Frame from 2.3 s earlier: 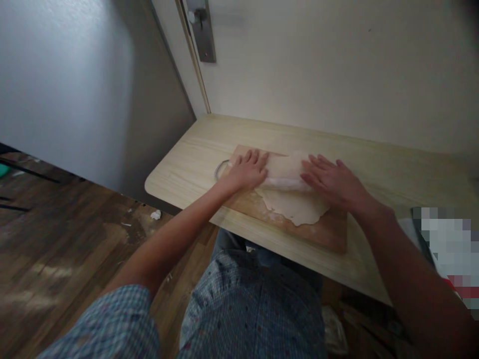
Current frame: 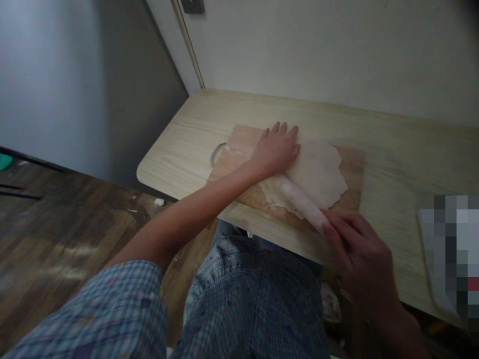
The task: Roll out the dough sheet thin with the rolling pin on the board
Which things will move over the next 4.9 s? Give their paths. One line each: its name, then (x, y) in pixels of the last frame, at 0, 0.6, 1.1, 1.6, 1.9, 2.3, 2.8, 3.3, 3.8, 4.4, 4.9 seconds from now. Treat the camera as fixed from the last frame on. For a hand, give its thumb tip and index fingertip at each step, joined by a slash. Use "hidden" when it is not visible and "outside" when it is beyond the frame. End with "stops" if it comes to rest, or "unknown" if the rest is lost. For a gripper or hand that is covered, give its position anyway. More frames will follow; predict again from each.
floured wooden rolling pin: (301, 201) (283, 217) (296, 216) (306, 206) (304, 210) (294, 218) (293, 218) (315, 201) (315, 198) (307, 212) (311, 201)
left hand: (297, 145)/(296, 132) (267, 172)/(273, 151) (283, 162)/(283, 139) (298, 144)/(297, 142) (292, 148)/(293, 142) (274, 162)/(279, 144) (269, 164)/(273, 146) (292, 145)/(297, 130) (298, 148)/(303, 140) (285, 178)/(292, 162) (290, 164)/(292, 151)
right hand: (327, 230)/(319, 214) (301, 247)/(296, 222) (312, 241)/(316, 223) (344, 234)/(336, 214) (341, 238)/(336, 213) (329, 247)/(324, 224) (330, 249)/(317, 228) (364, 210)/(339, 194) (367, 206)/(343, 186) (349, 232)/(346, 201) (358, 199)/(348, 173)

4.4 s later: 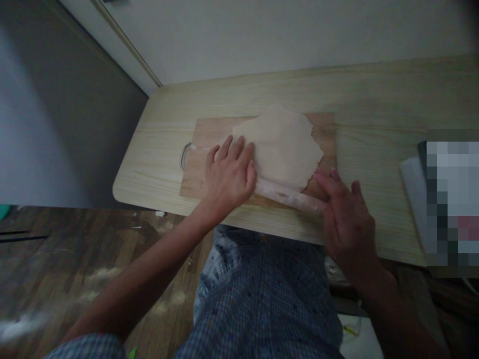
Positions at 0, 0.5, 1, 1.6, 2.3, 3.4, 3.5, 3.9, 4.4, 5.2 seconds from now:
floured wooden rolling pin: (281, 194) (287, 181) (290, 163) (282, 188) (273, 198) (268, 179) (269, 181) (270, 195) (269, 178) (269, 185)
left hand: (254, 164)/(259, 145) (257, 148)/(259, 134) (260, 122)/(264, 118) (259, 162)/(262, 141) (253, 196)/(249, 166) (241, 170)/(240, 142) (241, 174)/(242, 146) (241, 196)/(246, 168) (242, 165)/(240, 137) (242, 177)/(245, 151)
right hand: (326, 206)/(315, 175) (332, 168)/(317, 144) (330, 137)/(320, 119) (312, 187)/(309, 164) (307, 209)/(300, 193) (307, 157)/(300, 130) (307, 162)/(300, 135) (309, 194)/(306, 165) (302, 157)/(297, 132) (301, 176)/(300, 146)

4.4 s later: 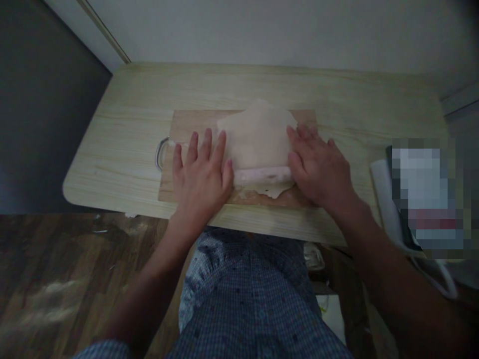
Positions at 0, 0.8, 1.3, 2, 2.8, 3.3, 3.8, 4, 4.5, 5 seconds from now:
floured wooden rolling pin: (258, 177) (259, 184) (260, 198) (337, 111) (321, 105) (320, 110) (324, 105) (323, 107) (321, 107) (316, 110)
pale dough sheet: (257, 148) (257, 148) (257, 148) (254, 153) (254, 152) (251, 152) (252, 162) (244, 154) (237, 176) (230, 168)
left hand: (232, 162)/(229, 131) (232, 175)/(234, 147) (231, 199)/(229, 167) (275, 162)/(275, 132) (231, 130)/(234, 115) (233, 128)/(230, 125) (236, 144)/(240, 139) (222, 133)/(224, 127) (222, 197)/(217, 197) (199, 163)/(194, 142)
right hand: (291, 155)/(286, 130) (291, 175)/(290, 145) (287, 209)/(285, 190) (335, 182)/(328, 178) (315, 168)/(310, 167) (316, 169)/(311, 166) (317, 169)/(311, 169) (316, 170)/(312, 169) (315, 170)/(311, 171) (312, 173)/(308, 173)

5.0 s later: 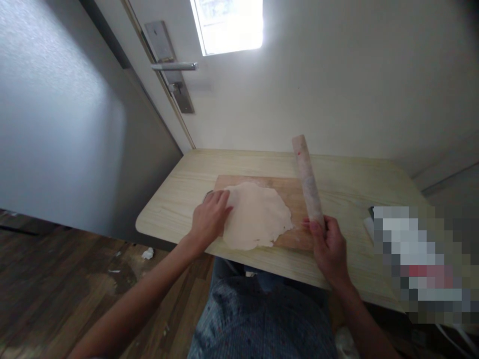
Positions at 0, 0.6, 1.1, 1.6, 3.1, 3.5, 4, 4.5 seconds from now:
floured wooden rolling pin: (308, 182) (298, 187) (259, 216) (257, 218) (257, 200) (255, 216) (260, 218) (263, 199)
left hand: (234, 209)/(232, 196) (273, 240)/(269, 210) (236, 200)/(239, 191) (236, 205)/(240, 193) (241, 179)/(240, 174) (236, 204)/(236, 196) (251, 209)/(246, 196) (258, 178)/(253, 177)
right hand: (312, 222)/(312, 223) (307, 222)/(308, 222) (283, 224)/(278, 213) (274, 229)/(277, 210) (282, 189)/(284, 184) (280, 219)/(278, 204) (271, 222)/(274, 204) (271, 185)/(272, 176)

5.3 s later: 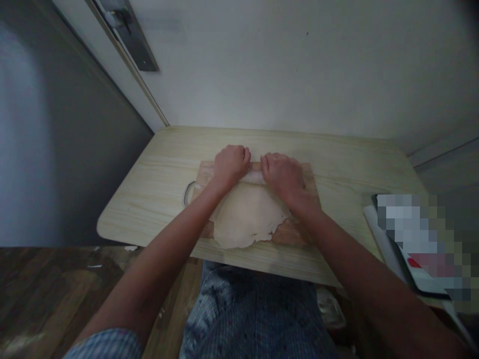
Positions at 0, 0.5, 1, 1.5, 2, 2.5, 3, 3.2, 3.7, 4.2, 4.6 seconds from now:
floured wooden rolling pin: (254, 177) (251, 187) (252, 191) (245, 187) (246, 188) (246, 192) (246, 206) (246, 209) (246, 207) (245, 195) (245, 187)
left hand: (247, 148)/(242, 157) (244, 167)/(240, 171) (239, 179)/(237, 167) (224, 169)/(223, 159) (227, 166)/(224, 156) (221, 173)/(221, 166) (222, 199)/(224, 185) (221, 202)/(224, 185) (221, 196)/(226, 179) (221, 177)/(224, 159) (222, 165)/(221, 159)
right hand: (264, 158)/(265, 165) (257, 181)/(259, 173) (265, 193)/(261, 187) (263, 178)/(258, 167) (267, 171)/(263, 160) (271, 177)/(270, 164) (270, 201)/(265, 188) (270, 205)/(264, 188) (268, 201)/(260, 183) (265, 178)/(258, 166) (267, 169)/(267, 160)

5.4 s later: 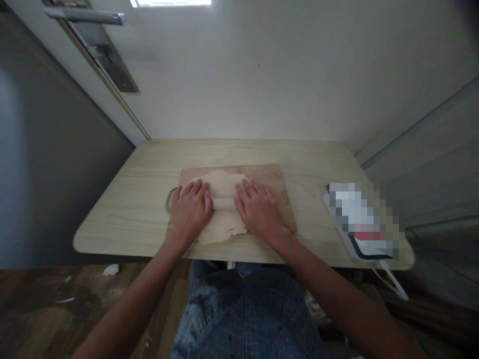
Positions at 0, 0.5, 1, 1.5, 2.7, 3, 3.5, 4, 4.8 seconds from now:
floured wooden rolling pin: (224, 203) (227, 187) (226, 186) (222, 209) (224, 197) (228, 187) (227, 182) (225, 207) (224, 180)
left hand: (209, 194)/(210, 186) (210, 168)/(208, 165) (206, 167)/(207, 171) (212, 209)/(207, 197) (226, 197)/(229, 186) (231, 173)/(231, 171) (229, 168)/(226, 171) (228, 216)/(225, 198) (229, 163)/(224, 164)
right hand: (237, 199)/(236, 186) (240, 170)/(240, 158) (239, 170)/(240, 171) (231, 217)/(232, 198) (232, 203)/(232, 188) (237, 176)/(239, 174) (237, 171)/(239, 173) (237, 220)/(235, 199) (233, 165)/(235, 165)

